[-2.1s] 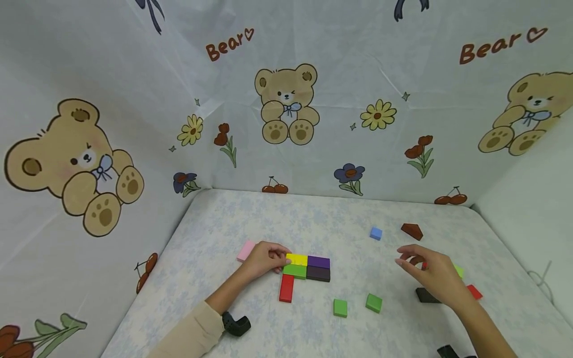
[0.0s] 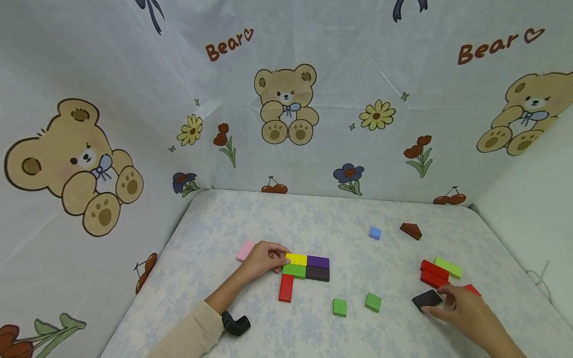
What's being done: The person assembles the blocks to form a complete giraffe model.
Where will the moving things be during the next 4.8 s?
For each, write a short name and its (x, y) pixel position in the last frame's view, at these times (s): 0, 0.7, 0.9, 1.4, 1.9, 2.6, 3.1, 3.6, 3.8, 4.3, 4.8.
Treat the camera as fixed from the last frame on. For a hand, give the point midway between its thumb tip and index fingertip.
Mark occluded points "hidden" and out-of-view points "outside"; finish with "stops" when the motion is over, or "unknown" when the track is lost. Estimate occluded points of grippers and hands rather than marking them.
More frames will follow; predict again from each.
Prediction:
dark purple rectangular block: (427, 299) (413, 289) (400, 287) (361, 284) (338, 286) (325, 293) stops
right hand: (434, 305) (420, 295) (406, 293) (366, 291) (342, 293) (331, 299) stops

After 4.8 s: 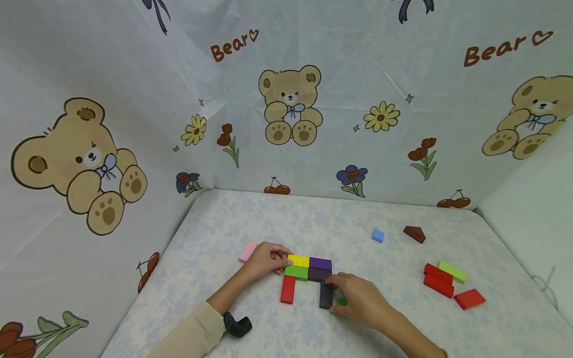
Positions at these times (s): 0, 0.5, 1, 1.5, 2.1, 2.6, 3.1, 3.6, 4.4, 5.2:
green square block: (342, 301) (342, 301) (344, 306) (345, 306) (333, 308) (311, 315) (296, 317) (290, 313) (285, 311) (283, 308)
right hand: (331, 302) (331, 302) (348, 310) (353, 313) (340, 315) (318, 320) (303, 323) (297, 318) (295, 322) (293, 320)

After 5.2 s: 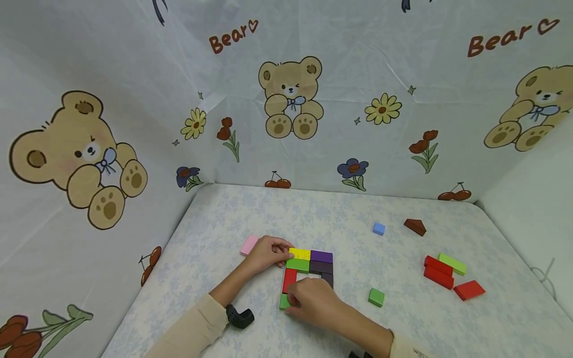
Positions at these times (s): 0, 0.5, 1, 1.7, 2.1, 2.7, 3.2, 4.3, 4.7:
green square block: (376, 296) (376, 296) (376, 296) (376, 296) (376, 297) (367, 299) (345, 315) (328, 312) (325, 309)
right hand: (295, 313) (298, 312) (334, 299) (372, 303) (379, 302) (372, 307) (350, 323) (336, 324) (334, 321)

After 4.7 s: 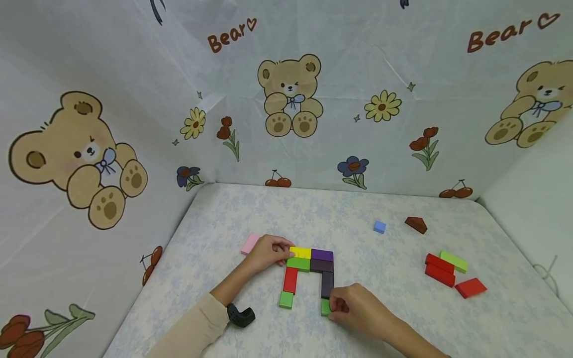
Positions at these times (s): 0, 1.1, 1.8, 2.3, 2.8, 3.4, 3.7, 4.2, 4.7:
red rectangular block: (440, 275) (440, 275) (440, 275) (440, 275) (440, 275) (437, 274) (436, 278) (429, 280) (420, 276)
right hand: (334, 319) (334, 316) (363, 273) (410, 251) (449, 265) (447, 282) (442, 284) (433, 285) (426, 283)

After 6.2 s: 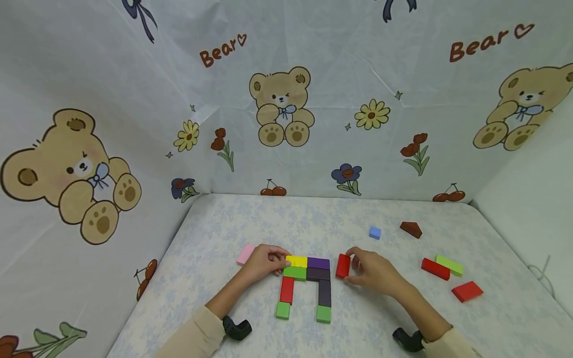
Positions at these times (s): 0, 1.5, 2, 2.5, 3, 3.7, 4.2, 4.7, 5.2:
red rectangular block: (466, 291) (466, 291) (466, 291) (466, 291) (466, 291) (466, 291) (466, 290) (465, 288) (447, 277)
right hand: (350, 271) (342, 270) (343, 270) (373, 250) (425, 254) (486, 292) unknown

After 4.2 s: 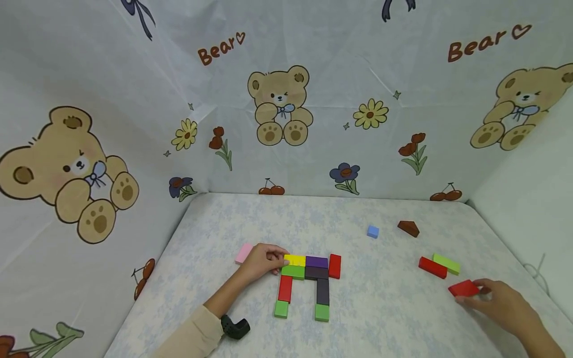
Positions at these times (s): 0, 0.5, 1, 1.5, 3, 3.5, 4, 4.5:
red rectangular block: (463, 289) (464, 288) (448, 278) (403, 268) (341, 240) (339, 241) stops

